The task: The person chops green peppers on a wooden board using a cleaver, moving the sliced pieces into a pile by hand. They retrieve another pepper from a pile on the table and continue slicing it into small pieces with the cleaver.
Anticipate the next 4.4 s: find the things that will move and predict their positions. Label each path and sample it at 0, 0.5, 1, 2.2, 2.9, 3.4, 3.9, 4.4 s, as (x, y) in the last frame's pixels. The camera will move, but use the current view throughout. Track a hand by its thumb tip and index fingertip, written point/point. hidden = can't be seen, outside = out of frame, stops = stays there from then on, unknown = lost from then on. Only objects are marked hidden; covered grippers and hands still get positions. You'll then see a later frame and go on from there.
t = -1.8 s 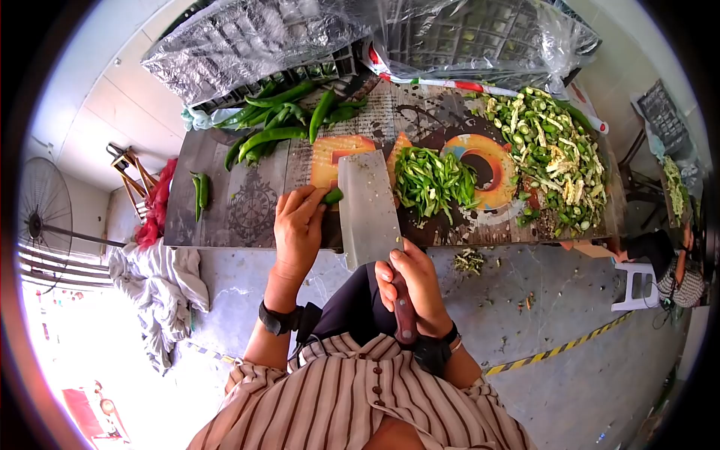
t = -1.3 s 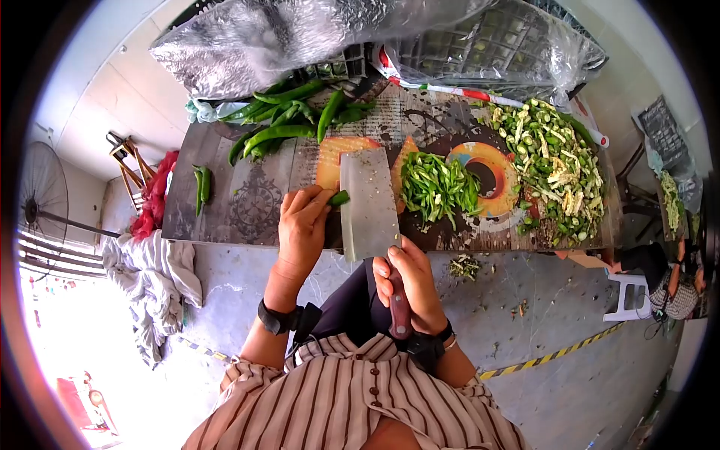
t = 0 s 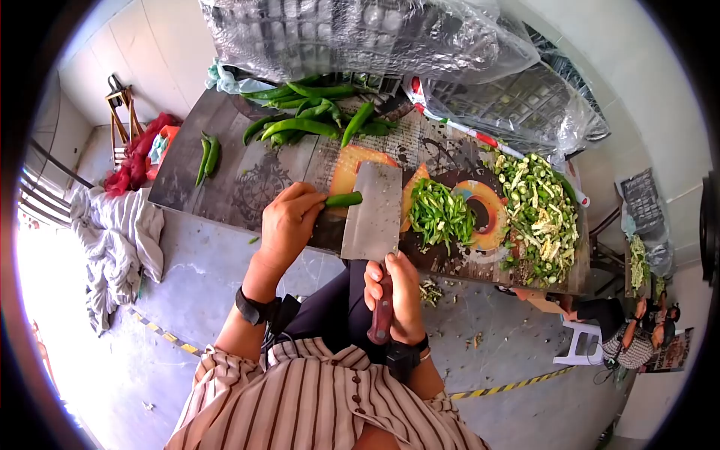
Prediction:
steel cleaver with reddish-brown handle: (372, 214) (368, 217) (352, 217) (342, 216) (397, 222) (429, 234) (427, 237) (538, 223)
green pepper with trimmed end: (340, 200) (341, 201) (341, 201) (336, 199) (341, 201) (352, 203) (370, 206) (381, 229)
left hand: (320, 204)/(322, 196) (320, 205)/(321, 198) (318, 205)/(322, 197) (307, 201)/(309, 196) (311, 204)/(311, 199) (340, 209)/(355, 187) (359, 214)/(369, 201) (368, 235)/(382, 217)
right hand: (390, 254)/(378, 258) (384, 259)/(378, 267) (368, 259)/(364, 266) (353, 254)/(354, 267) (406, 270)/(401, 277) (435, 281)/(425, 283) (431, 284)/(423, 289) (499, 277)/(501, 263)

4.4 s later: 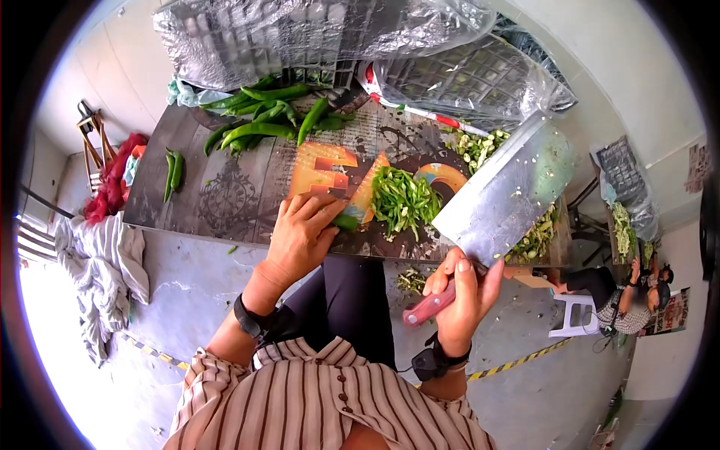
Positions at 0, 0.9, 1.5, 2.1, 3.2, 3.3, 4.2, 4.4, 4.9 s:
steel cleaver with reddish-brown handle: (501, 197) (365, 190) (356, 199) (368, 185) (366, 183) (369, 178) (345, 191) (344, 196) (351, 201)
right hand: (465, 257)/(466, 243) (393, 240)/(396, 234) (385, 248)/(394, 248) (390, 238)/(401, 241) (388, 236)/(400, 237) (390, 233)/(402, 234) (375, 237)/(383, 235) (377, 241)/(386, 240) (380, 247)/(392, 246)

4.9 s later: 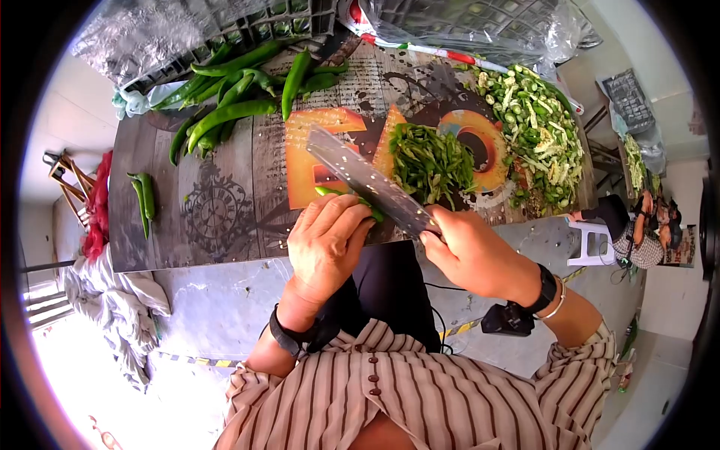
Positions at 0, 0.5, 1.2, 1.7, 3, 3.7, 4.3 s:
steel cleaver with reddish-brown handle: (371, 183) (366, 181) (369, 173) (370, 183) (343, 172) (316, 163) (389, 161)
green pepper with trimmed end: (360, 202) (362, 204) (363, 204) (364, 204) (360, 210) (355, 212) (368, 217)
left hand: (365, 222)/(366, 210) (365, 219)/(366, 209) (365, 220)/(366, 210) (364, 219)/(365, 210) (345, 216)/(346, 201) (348, 223)/(347, 211) (359, 226)/(360, 207)
right hand: (420, 237)/(433, 233) (417, 235)/(426, 228) (420, 227)/(434, 222) (424, 244)/(437, 236) (393, 226)/(406, 219) (376, 215)/(382, 202) (440, 219)/(455, 216)

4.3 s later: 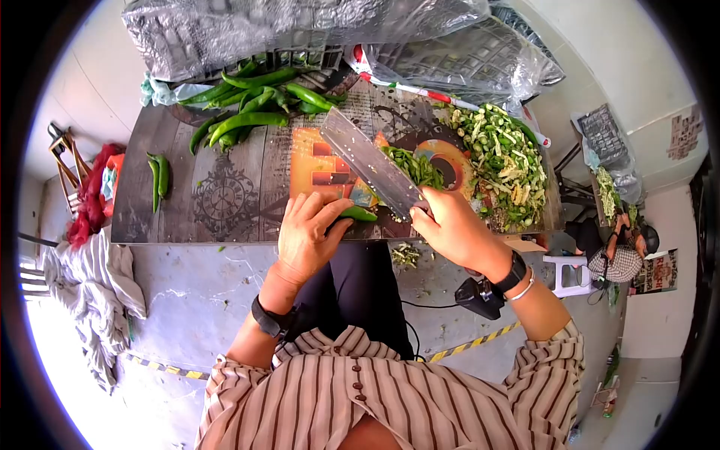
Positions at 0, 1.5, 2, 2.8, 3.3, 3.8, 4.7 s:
steel cleaver with reddish-brown handle: (374, 166) (342, 177) (315, 163) (352, 186) (354, 184) (349, 185) (352, 177)
right hand: (411, 213)/(424, 213) (381, 216)/(394, 219) (361, 207)/(364, 204) (392, 228)/(400, 228) (393, 225)/(404, 226) (390, 226)/(402, 228) (390, 220)/(403, 223)

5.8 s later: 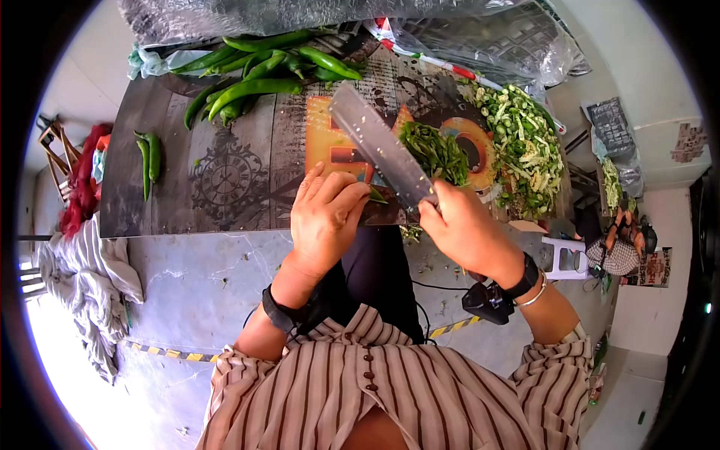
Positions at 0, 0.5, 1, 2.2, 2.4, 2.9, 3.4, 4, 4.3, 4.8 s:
steel cleaver with reddish-brown handle: (382, 148) (363, 166) (343, 146) (358, 157) (353, 162) (350, 135) (347, 160) (347, 128) (342, 160) (329, 141)
green pepper with trimmed end: (375, 195) (366, 193) (361, 189) (358, 187) stops
left hand: (363, 198)/(365, 189) (352, 197)/(353, 187) (341, 190)/(344, 184) stops
right hand: (421, 203)/(433, 204) (411, 217)/(423, 212) (390, 196)/(404, 197) (406, 204)/(419, 205) (403, 209)/(416, 209) (394, 182)/(406, 184) (399, 206)/(412, 205) (389, 179)/(402, 179) (395, 202)/(410, 203) (375, 185)/(392, 188)

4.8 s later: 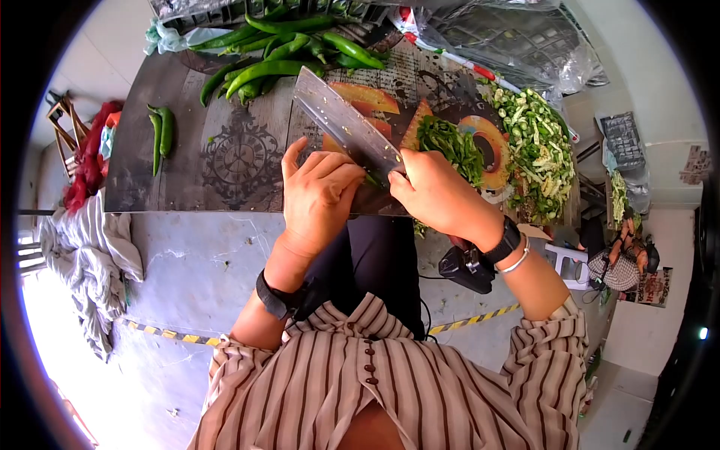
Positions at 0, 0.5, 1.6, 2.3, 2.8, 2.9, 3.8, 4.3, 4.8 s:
steel cleaver with reddish-brown handle: (349, 127) (525, 154) (513, 215) (509, 226) (504, 226) (506, 227) (505, 236) (503, 232) (512, 205)
whole long green pepper: (353, 51) (353, 51) (353, 51) (361, 56) (357, 40) (354, 19) (295, 20) (325, 144) (333, 154)
left hand: (356, 176)/(357, 175) (362, 175)/(365, 171) (255, 123)/(257, 95) (335, 61)/(358, 29) (341, 45)/(351, 30) (341, 30)/(348, 13) (276, 31)/(284, 22) (300, 161)/(318, 129) (329, 172)/(336, 139)
right hand: (392, 175)/(408, 179) (506, 208)/(504, 217) (498, 251)/(495, 257) (493, 260)/(491, 266) (488, 260)/(487, 265) (489, 261)/(488, 265) (489, 266)/(486, 271) (487, 266)/(484, 272) (492, 249)/(487, 255)

